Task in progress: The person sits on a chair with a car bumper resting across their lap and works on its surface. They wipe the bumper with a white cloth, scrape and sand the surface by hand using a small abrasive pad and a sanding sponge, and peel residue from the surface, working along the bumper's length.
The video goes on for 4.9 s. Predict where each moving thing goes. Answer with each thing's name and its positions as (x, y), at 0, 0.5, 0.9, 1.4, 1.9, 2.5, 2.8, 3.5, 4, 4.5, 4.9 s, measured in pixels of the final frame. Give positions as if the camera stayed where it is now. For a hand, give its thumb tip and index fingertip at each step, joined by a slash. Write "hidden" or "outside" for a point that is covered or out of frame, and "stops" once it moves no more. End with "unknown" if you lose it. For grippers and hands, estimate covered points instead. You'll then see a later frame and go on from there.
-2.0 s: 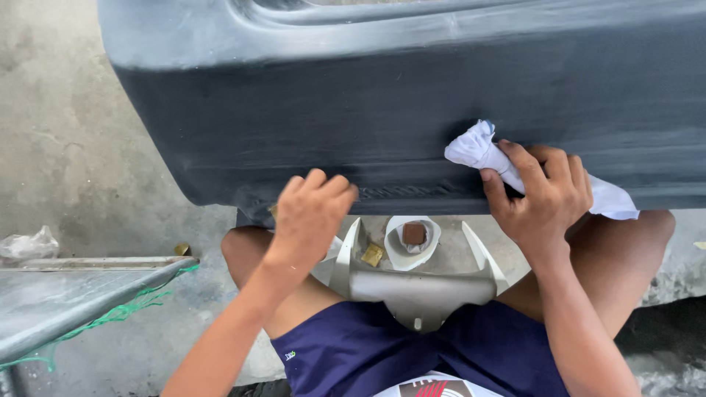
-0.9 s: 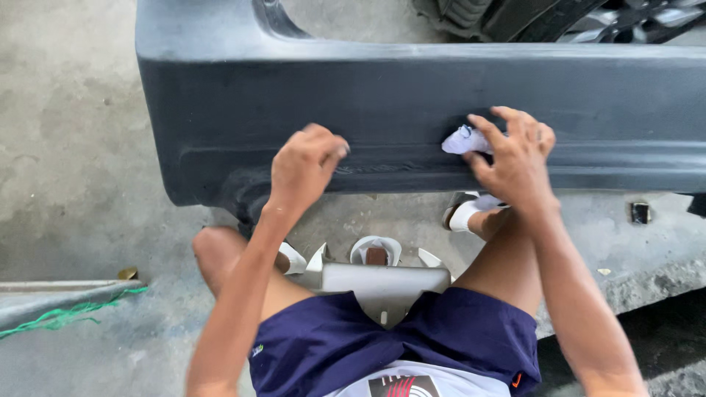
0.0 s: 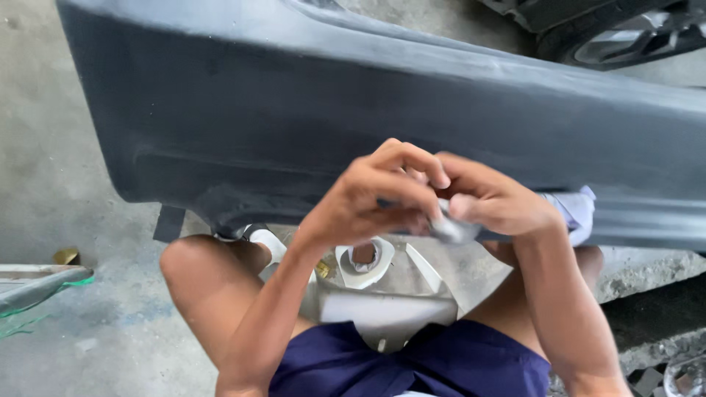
white cloth: (568, 213) (568, 213) (568, 213) (568, 213) (568, 213) (568, 213) (568, 213) (519, 207) (350, 203) (288, 201) (285, 196)
grey and yellow sandpaper piece: (452, 225) (409, 206) (410, 219) (404, 220) (405, 207) (399, 206) (396, 216) (429, 210) (455, 205) (377, 208) (389, 209)
left hand: (425, 226)/(432, 213) (363, 183)/(357, 165) (318, 139)/(309, 134) (317, 128)/(308, 123) (356, 202)/(355, 198) (366, 183)/(362, 176) (368, 187)/(363, 180) (572, 221)/(582, 204) (413, 223)/(412, 214) (325, 200)/(318, 199) (322, 193)/(313, 193)
right hand: (462, 204)/(418, 187) (424, 214)/(429, 204) (410, 225)/(415, 211) (401, 220)/(403, 210) (422, 216)/(407, 197) (394, 216)/(409, 207) (414, 224)/(403, 209) (613, 195)/(612, 181) (466, 215)/(459, 199) (402, 215)/(384, 203) (400, 219)/(392, 207)

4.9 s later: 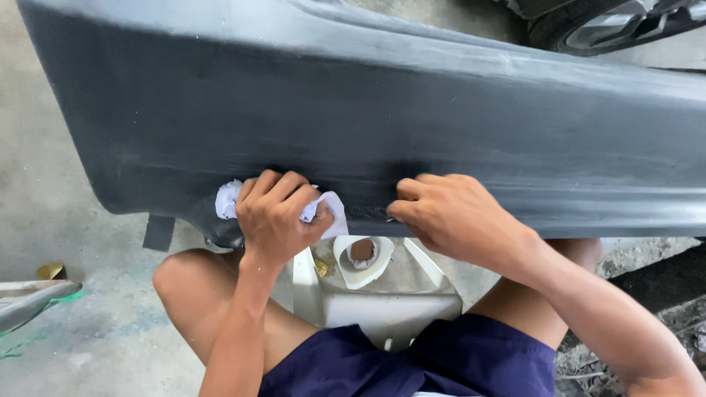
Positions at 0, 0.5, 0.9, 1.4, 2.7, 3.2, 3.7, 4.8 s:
white cloth: (281, 206) (287, 192) (304, 190) (300, 202) hidden hidden hidden (290, 193)
grey and yellow sandpaper piece: (393, 217) (381, 190) (388, 191) (384, 201) (383, 198) (383, 196) hidden (390, 203)
left hand: (320, 201)/(312, 202) (324, 187)/(313, 185) (341, 191)/(332, 187) (346, 199)/(336, 199) unknown
right hand: (405, 226)/(396, 214) (390, 192)/(397, 189) (390, 192)/(393, 186) (391, 210)/(401, 204) (392, 205)/(399, 206) (391, 201)/(395, 200) (390, 194)/(377, 169) (398, 210)/(405, 205)

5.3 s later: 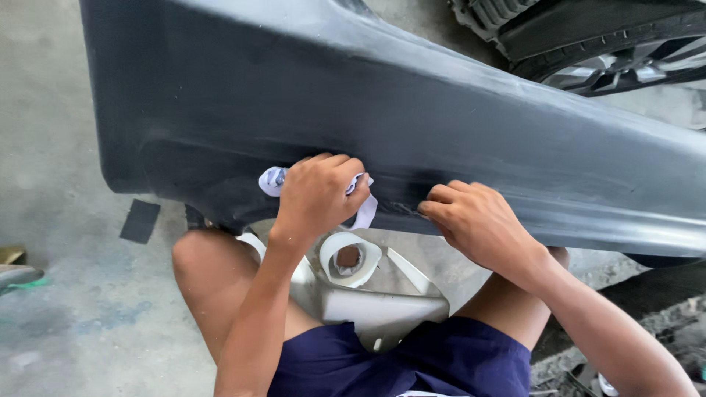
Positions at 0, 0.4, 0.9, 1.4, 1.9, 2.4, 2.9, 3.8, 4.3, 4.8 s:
white cloth: (317, 190) (317, 188) (319, 189) (318, 190) (319, 190) (530, 180) (545, 208) (529, 195) stops
grey and yellow sandpaper piece: (424, 214) (413, 207) (457, 227) (458, 222) (446, 224) (557, 283) (517, 259) (317, 199) (328, 201) (319, 207)
left hand: (365, 177)/(353, 183) (368, 177)/(356, 182) (367, 178)/(357, 183) (365, 179)/(356, 182) (368, 177)/(358, 182) (611, 203)/(590, 142) (552, 213)/(549, 196) (338, 222)/(345, 201) (350, 223)/(358, 207) (344, 226)/(355, 215)
right hand: (433, 224)/(424, 210) (429, 225)/(428, 215) (424, 210)/(420, 203) (420, 207)/(420, 199) (421, 207)/(421, 198) (544, 276)/(547, 258) (560, 262)/(561, 251) (383, 212)/(396, 204) (397, 207)/(408, 204) (387, 213)/(399, 210)

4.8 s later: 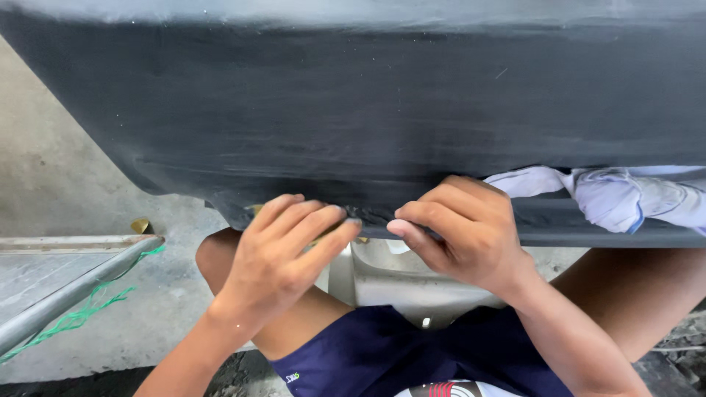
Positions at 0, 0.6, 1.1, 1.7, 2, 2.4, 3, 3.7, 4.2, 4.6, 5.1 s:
white cloth: (618, 197) (618, 197) (618, 197) (602, 227) (546, 217) (634, 213) (637, 213) (643, 215) (647, 219) (645, 216) (652, 219)
grey and yellow sandpaper piece: (303, 221) (302, 193) (304, 194) (287, 199) (315, 199) (305, 192) (307, 192) (307, 203) (304, 208) (297, 206) (294, 205)
left hand: (340, 238)/(352, 225) (348, 222)/(361, 211) (353, 217)/(371, 209) (340, 217)/(352, 209) (358, 219)/(376, 209) (348, 219)/(367, 212) (346, 214)/(360, 206) (352, 217)/(362, 214) (350, 215)/(363, 210) (341, 210)/(356, 206) (337, 207)/(350, 205)
right hand: (393, 221)/(410, 215) (411, 204)/(392, 192) (489, 229)/(487, 205) (458, 232)/(452, 213) (421, 232)/(410, 206) (466, 218)/(482, 210) (460, 215)/(480, 205) (457, 213)/(476, 204) (456, 212)/(474, 203) (455, 208)/(476, 201) (456, 206)/(476, 199)

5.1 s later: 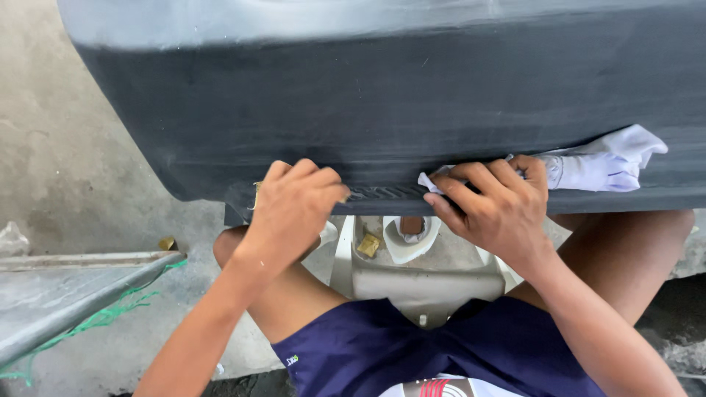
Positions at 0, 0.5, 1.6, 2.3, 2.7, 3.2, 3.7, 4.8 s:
white cloth: (557, 170) (559, 170) (563, 170) (560, 170) (555, 171) (526, 173) stops
grey and yellow sandpaper piece: (293, 193) (288, 190) hidden hidden (320, 190) hidden hidden (349, 184)
left hand: (329, 195)/(340, 194) (328, 192)/(337, 191) (334, 194)/(346, 191) (346, 191)/(357, 191) (353, 192)/(360, 192) (359, 191)/(367, 191) (367, 192)/(374, 191) (360, 188)/(365, 186)
right hand: (427, 191)/(444, 184) (425, 189)/(444, 183) (426, 186)/(446, 182) (425, 186)/(443, 180) (415, 189)/(432, 181) (400, 196)/(410, 183) (403, 191)/(414, 182) (402, 189)/(414, 181)

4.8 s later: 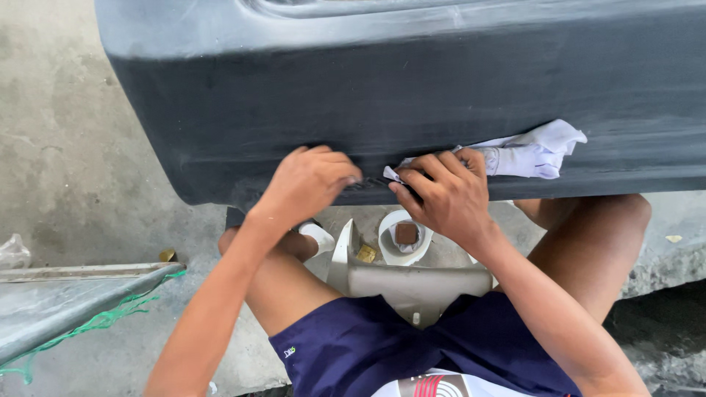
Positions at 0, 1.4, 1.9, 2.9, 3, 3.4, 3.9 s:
white cloth: (499, 159) (500, 158) (498, 158) (541, 153) stops
grey and yellow sandpaper piece: (346, 181) (357, 184) (339, 176) (365, 177) (360, 174) (331, 177) (334, 178)
right hand: (394, 183)/(404, 177) (399, 175)/(408, 176) (397, 175)/(408, 176) (436, 163)/(449, 168) (433, 162)/(447, 167) stops

